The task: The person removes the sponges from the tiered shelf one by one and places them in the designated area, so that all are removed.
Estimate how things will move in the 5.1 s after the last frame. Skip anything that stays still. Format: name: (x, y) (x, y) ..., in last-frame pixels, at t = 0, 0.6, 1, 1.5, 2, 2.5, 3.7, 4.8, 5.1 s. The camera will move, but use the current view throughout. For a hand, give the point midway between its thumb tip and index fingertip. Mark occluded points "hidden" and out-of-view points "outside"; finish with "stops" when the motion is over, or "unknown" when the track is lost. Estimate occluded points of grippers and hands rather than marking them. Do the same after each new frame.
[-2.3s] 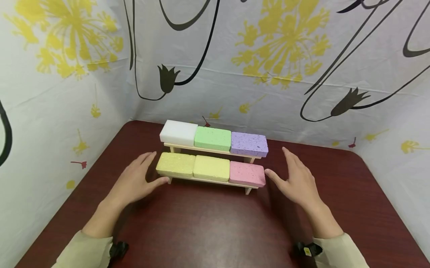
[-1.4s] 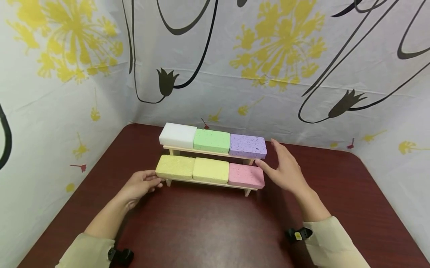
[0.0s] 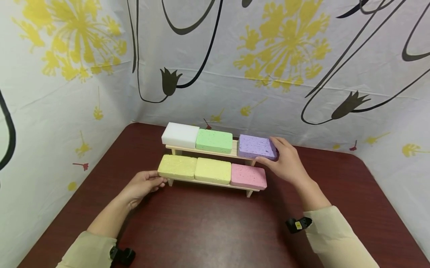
purple sponge: (257, 147) (275, 150) (284, 151) (292, 156) (286, 164) (279, 171) stops
right hand: (267, 148) (285, 153) (293, 154) (302, 159) (295, 166) (287, 172) (282, 153) (262, 147) (257, 146)

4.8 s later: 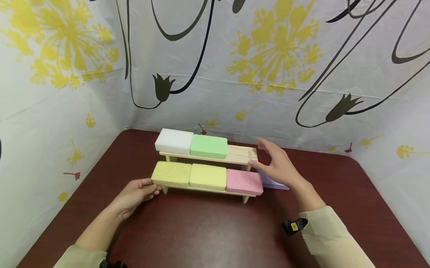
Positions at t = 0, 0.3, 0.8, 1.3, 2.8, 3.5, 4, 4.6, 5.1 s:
green sponge: (209, 146) (209, 146) (209, 146) (209, 146) (211, 145) (223, 144) (235, 146) (250, 148) (258, 150)
right hand: (257, 151) (252, 151) (242, 149) (236, 147) (222, 145) (234, 145) (246, 147) (262, 150) (270, 153)

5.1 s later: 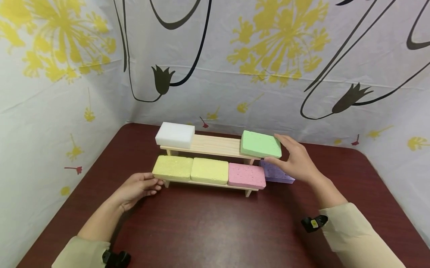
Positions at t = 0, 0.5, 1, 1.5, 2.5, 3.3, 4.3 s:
green sponge: (261, 144) (274, 147) (285, 149) (297, 156) (317, 167) (317, 176) (315, 176)
right hand: (273, 148) (287, 149) (298, 152) (309, 158) (330, 168) (328, 176) (309, 149)

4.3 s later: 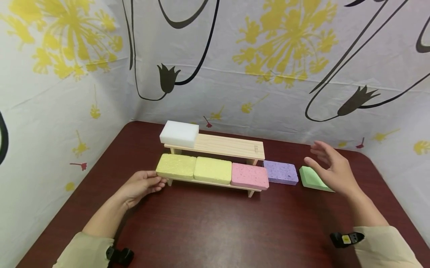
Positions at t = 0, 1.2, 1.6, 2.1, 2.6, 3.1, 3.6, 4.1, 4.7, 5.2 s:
right hand: (313, 151) (259, 141) (248, 138) (238, 136) (227, 138) (218, 136) (210, 135) (201, 134) (196, 132) (195, 132)

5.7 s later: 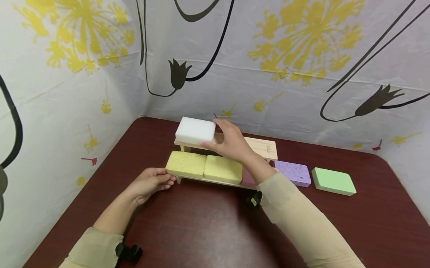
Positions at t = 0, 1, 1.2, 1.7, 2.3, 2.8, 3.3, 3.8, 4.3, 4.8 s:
white sponge: (196, 131) (219, 137) (224, 138) (236, 140) (258, 144) (274, 149) (286, 155) (294, 164) (303, 169) (310, 181)
right hand: (211, 132) (235, 138) (240, 140) (253, 143) (274, 149) (290, 155) (302, 162) (310, 168) (319, 173) (325, 185)

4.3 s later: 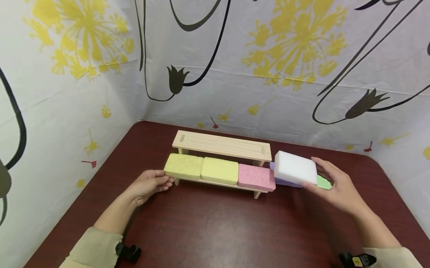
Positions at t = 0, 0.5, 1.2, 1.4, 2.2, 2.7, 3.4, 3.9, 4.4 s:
white sponge: (296, 169) (303, 181) (295, 199) (292, 201) stops
pink sponge: (257, 177) (257, 177) (257, 177) (257, 177) (257, 177) (257, 177) (257, 177) (259, 178) (272, 182)
right hand: (311, 172) (318, 185) (308, 202) (306, 202) (292, 184) (281, 181) (268, 180) (270, 180) (283, 186)

